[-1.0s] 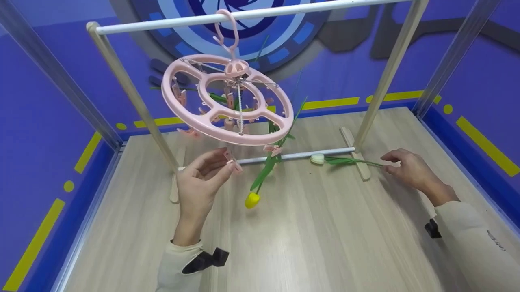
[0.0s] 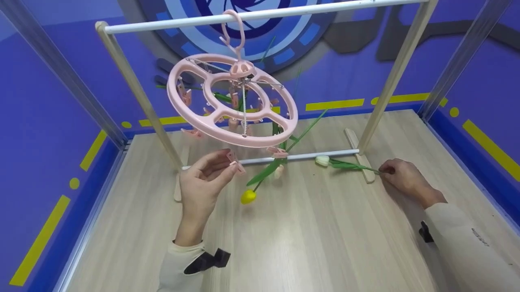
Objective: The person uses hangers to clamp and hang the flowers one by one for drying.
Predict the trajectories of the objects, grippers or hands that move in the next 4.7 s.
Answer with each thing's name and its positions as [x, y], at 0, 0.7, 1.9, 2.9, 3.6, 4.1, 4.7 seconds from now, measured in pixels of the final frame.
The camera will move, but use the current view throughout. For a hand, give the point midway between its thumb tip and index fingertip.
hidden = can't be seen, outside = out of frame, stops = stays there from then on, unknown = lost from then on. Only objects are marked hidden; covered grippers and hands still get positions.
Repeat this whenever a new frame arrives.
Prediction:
white tulip with green stem: [358, 167] [358, 163] [323, 183] [280, 172] [268, 169] [270, 168] [268, 163]
left hand: [236, 163] [237, 162] [241, 162] [255, 163] [259, 163] [260, 163] [250, 159]
right hand: [382, 176] [383, 168] [348, 182] [302, 171] [287, 170] [288, 170] [299, 162]

